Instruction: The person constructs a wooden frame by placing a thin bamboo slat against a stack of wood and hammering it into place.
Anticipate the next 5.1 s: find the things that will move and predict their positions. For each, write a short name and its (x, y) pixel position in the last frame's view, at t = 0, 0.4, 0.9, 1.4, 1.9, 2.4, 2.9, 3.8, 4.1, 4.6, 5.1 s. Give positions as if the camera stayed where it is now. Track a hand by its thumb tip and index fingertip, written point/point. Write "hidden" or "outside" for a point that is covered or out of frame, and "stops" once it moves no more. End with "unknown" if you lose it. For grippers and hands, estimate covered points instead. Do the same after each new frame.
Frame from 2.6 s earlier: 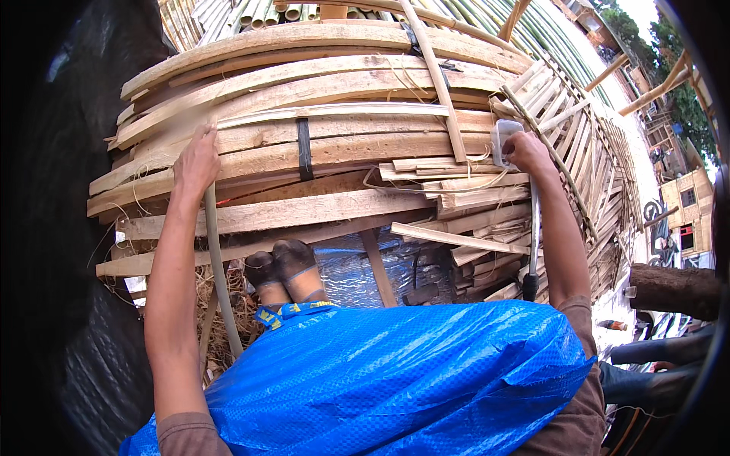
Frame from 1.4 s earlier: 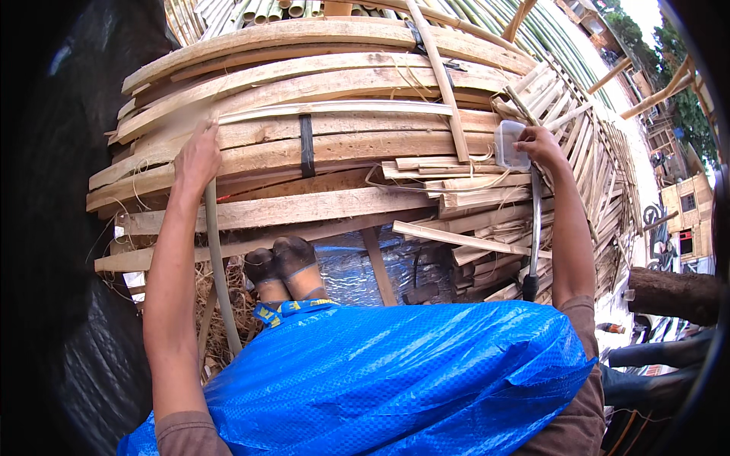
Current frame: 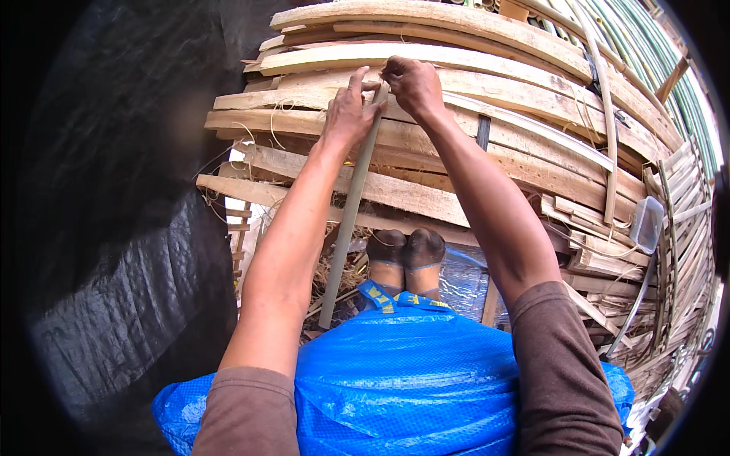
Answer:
hammer with wooden handle: (522, 335) (522, 335) (522, 335) (522, 335) (522, 335) (522, 335) (522, 335) (522, 335) (519, 339) (529, 340) (550, 197)
green-backed bamboo slat: (352, 203) (352, 204) (353, 208) (365, 194) (358, 200) (352, 207) (344, 203) (341, 204) (341, 202) (349, 208) hidden
small nail: (383, 78) (381, 79) (380, 79) hidden hidden hidden (367, 78) hidden hidden hidden hidden
left hand: (383, 105)/(365, 68) (385, 105)/(364, 70) (385, 104)/(367, 72) (388, 79)/(364, 58) (380, 78)/(355, 63) (381, 79)/(367, 67) (376, 79)/(357, 69) (378, 78)/(360, 70) (380, 77)/(362, 69) stops
right hand: (384, 72)/(383, 72) (385, 72)/(381, 75) (387, 73)/(383, 74) (383, 75)/(380, 75) (379, 76)/(378, 77) (386, 78)/(382, 70) (605, 234)/(615, 227) (567, 369)/(591, 361) (556, 370)/(578, 362) (549, 379)/(560, 368) (574, 260)/(579, 231)

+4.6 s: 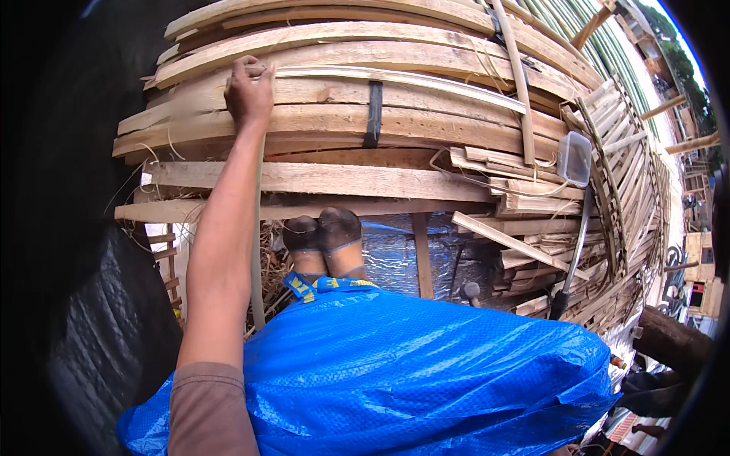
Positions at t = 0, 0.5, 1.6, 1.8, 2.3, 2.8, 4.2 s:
hammer with wooden handle: (473, 296) (448, 142) (311, 58) (309, 65) (307, 67) (307, 61) (343, 53)
right hand: (510, 329)/(518, 315) (495, 205)/(495, 176) (305, 82)/(324, 83) (302, 88)/(324, 87) (300, 89)/(319, 86) (299, 80)/(316, 80) (336, 65)/(351, 74)

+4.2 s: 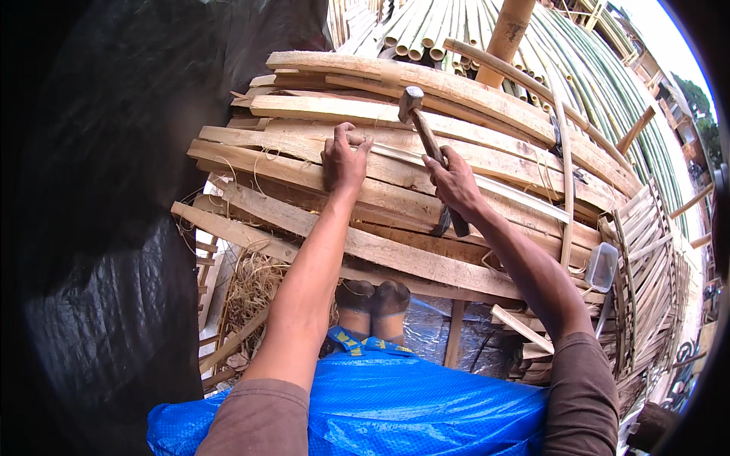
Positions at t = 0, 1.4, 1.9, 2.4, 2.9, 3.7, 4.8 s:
hammer with wooden handle: (429, 142) (391, 156) (394, 141) (397, 137) (392, 152) (393, 150) (386, 147)
left hand: (371, 141)/(352, 128) (368, 144)/(360, 142) (370, 144)/(362, 143) (371, 142)/(361, 143) (370, 143)/(361, 143) (373, 148)/(354, 139) (371, 183)/(365, 164)
right hand: (426, 157)/(434, 166) (395, 177)/(408, 179) (397, 162)/(409, 165) (401, 162)/(412, 164) (396, 170)/(408, 169) (397, 170)/(410, 171) (393, 168)/(405, 167)

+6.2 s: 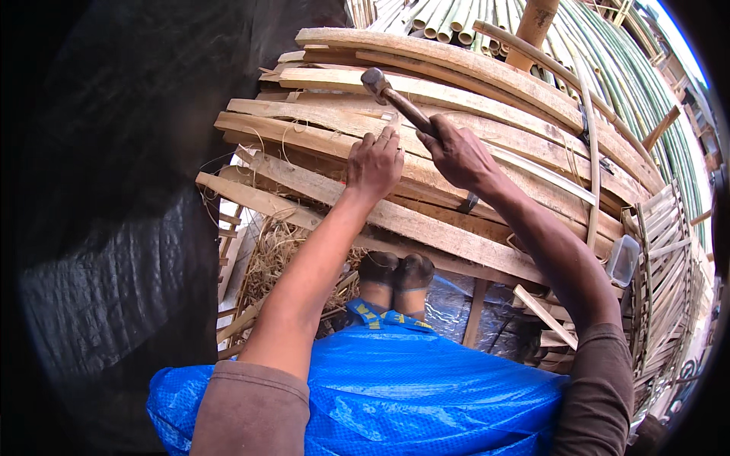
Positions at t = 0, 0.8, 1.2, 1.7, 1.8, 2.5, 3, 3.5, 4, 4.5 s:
hammer with wooden handle: (413, 114) (448, 113) (481, 116) (498, 161) (497, 165) (501, 186) (497, 182) (500, 180) (519, 180) (519, 180)
green-backed bamboo slat: (394, 123) (395, 121) (392, 110) (379, 110) (380, 111) (304, 127) (315, 141) (303, 179) (326, 193) (351, 184)
pale split bamboo slat: (505, 156) (513, 159) (487, 155) (490, 161) (489, 162) (498, 66) (502, 35) (582, 96) (555, 161) (546, 162)
left hand: (398, 153)/(395, 136) (393, 148)/(394, 131) (379, 136)/(383, 113) (370, 124)/(372, 109) (371, 124)/(371, 110) (369, 87)/(374, 78) (381, 91)/(387, 84) (379, 101)/(381, 89) (398, 109)/(395, 92) (394, 83)/(385, 85)
right hand: (422, 136)/(435, 136) (452, 134)/(463, 136) (482, 136)/(489, 138) (509, 191)/(517, 178) (511, 198)/(519, 181) (509, 190)/(514, 180) (507, 192)/(517, 182) (511, 186)/(516, 176) (498, 139)/(509, 129) (491, 148)/(502, 146)

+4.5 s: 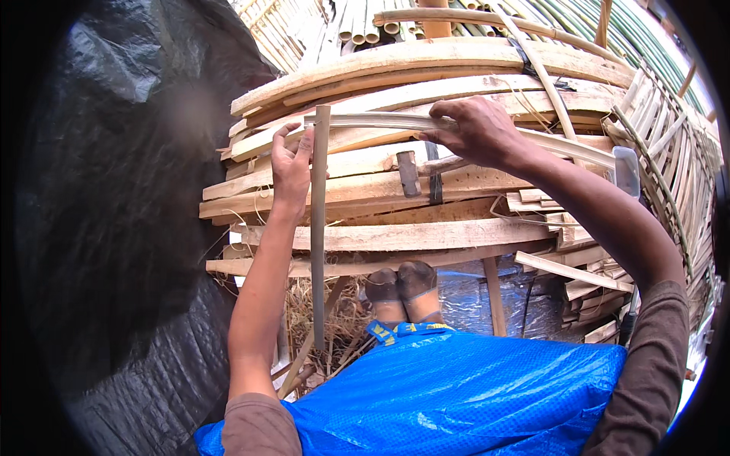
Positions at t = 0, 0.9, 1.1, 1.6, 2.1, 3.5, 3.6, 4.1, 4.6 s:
hammer with wooden handle: (445, 165) (445, 165) (445, 165) (445, 165) (445, 165) (389, 166) (375, 158) (337, 135) (323, 130)
green-backed bamboo slat: (317, 228) (312, 248) (311, 254) (311, 234) (349, 244) (354, 264) (358, 267) stops
pale split bamboo slat: (473, 127) (465, 151) (466, 165) (472, 158) (494, 122) (450, 127) stops
left hand: (309, 125)/(308, 127) (317, 126)/(326, 146) (325, 132)/(333, 151) (331, 146)/(341, 157) (368, 174)/(368, 188) (357, 185)/(348, 176) stops
right hand: (424, 136)/(437, 128) (426, 161)/(437, 149) (428, 173)/(439, 157) (437, 157)/(451, 151) (457, 131)/(463, 119) (416, 170)/(429, 167) (402, 157)/(418, 157) (368, 133)/(385, 131) (363, 127)/(372, 119)

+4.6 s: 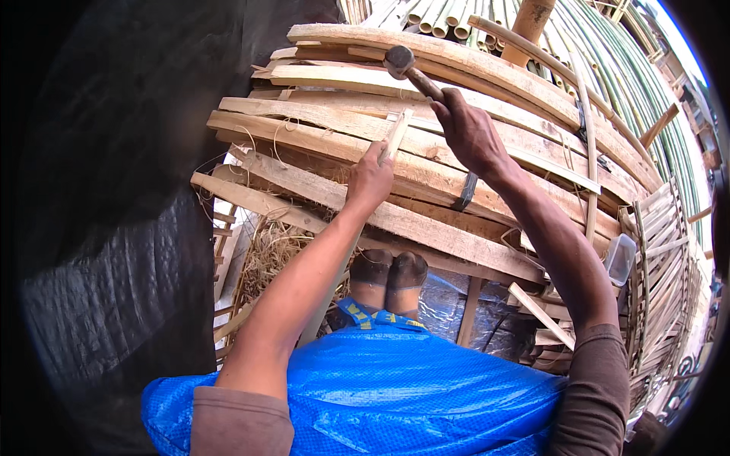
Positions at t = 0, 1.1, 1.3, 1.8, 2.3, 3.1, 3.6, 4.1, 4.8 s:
hammer with wooden handle: (431, 91) (421, 112) (429, 91) (435, 116) (429, 121) (473, 88) (529, 166) (527, 175) (507, 135)
green-backed bamboo slat: (355, 239) (397, 135) (399, 132) (404, 131) (402, 131) (395, 122) (416, 142) (369, 228) (422, 142)
pale split bamboo slat: (510, 150) (510, 150) (510, 150) (510, 150) (510, 150) (501, 138) (524, 177) (538, 178) (538, 179)
left hand: (393, 155)/(384, 143) (392, 150)/(387, 140) (392, 153)/(388, 143) (396, 150)/(392, 140) (396, 146)/(390, 138) (385, 144)/(383, 134) (403, 158)/(399, 152) (411, 160)/(408, 152) (411, 154)/(409, 147)
right hand: (434, 107)/(443, 105) (430, 115)/(442, 121) (434, 103)/(444, 104) (439, 117)/(448, 118) (433, 122)/(446, 129) (461, 75)/(471, 92) (522, 168)/(533, 174) (518, 186)/(528, 176) (479, 135)/(485, 132)

